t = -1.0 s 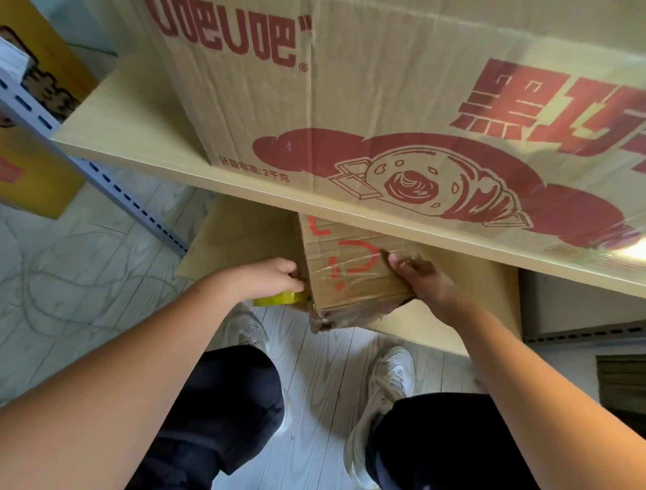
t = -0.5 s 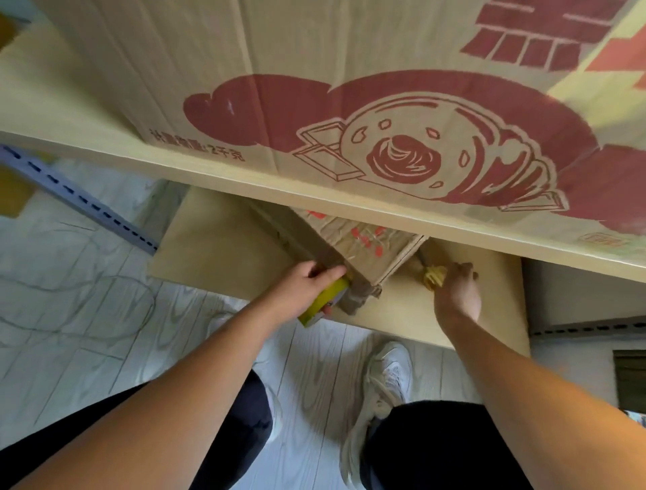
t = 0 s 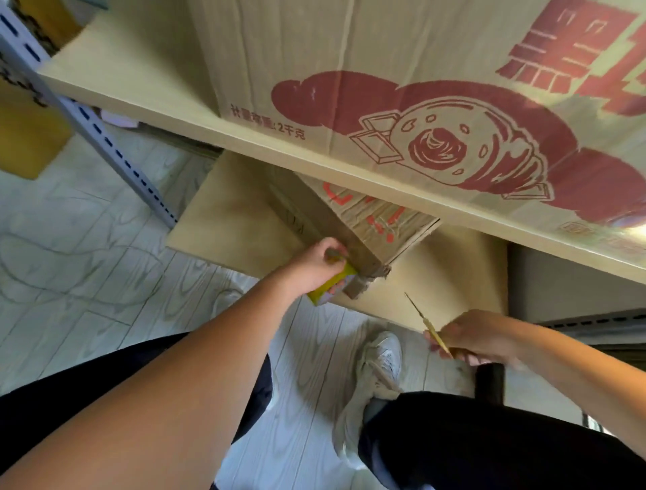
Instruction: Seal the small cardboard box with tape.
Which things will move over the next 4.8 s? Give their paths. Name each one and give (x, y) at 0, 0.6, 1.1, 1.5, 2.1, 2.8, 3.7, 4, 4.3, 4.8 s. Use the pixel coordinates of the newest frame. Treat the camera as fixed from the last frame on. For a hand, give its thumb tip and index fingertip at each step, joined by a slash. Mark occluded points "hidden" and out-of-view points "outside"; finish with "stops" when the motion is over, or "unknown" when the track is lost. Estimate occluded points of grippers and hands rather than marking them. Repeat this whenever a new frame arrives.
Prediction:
small cardboard box: (353, 227) (353, 227) (353, 227) (353, 227) (353, 227) (353, 227) (347, 236) (355, 255) (364, 255) (356, 266)
yellow tape roll: (332, 284) (327, 289) (264, 281) hidden hidden hidden hidden hidden hidden hidden
yellow-handled scissors: (430, 327) (368, 283) (361, 277) outside hidden hidden outside stops
left hand: (346, 260)/(345, 257) (340, 259)/(341, 261) (283, 255)/(281, 255) unknown
right hand: (422, 335)/(439, 358) (355, 280)/(372, 306) (365, 301)/(380, 291) outside unknown

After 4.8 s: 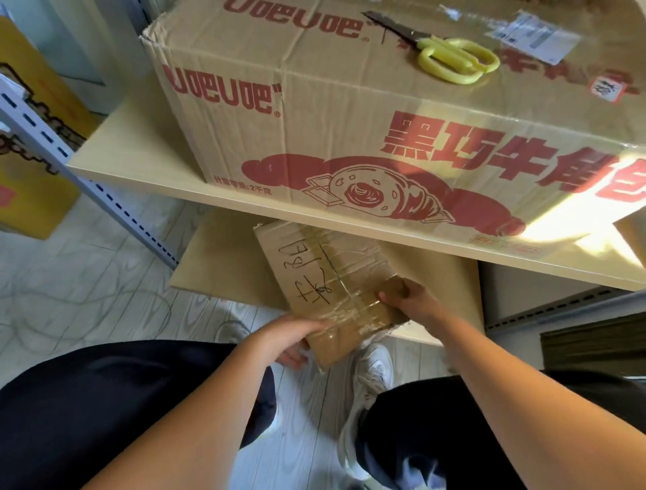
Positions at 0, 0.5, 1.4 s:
small cardboard box: (331, 285) (336, 290) (326, 270)
left hand: (332, 319)/(317, 337) (295, 256)/(247, 230) (289, 262)/(243, 249)
right hand: (374, 295)/(389, 286) (376, 297)/(376, 303) (366, 262)/(389, 257)

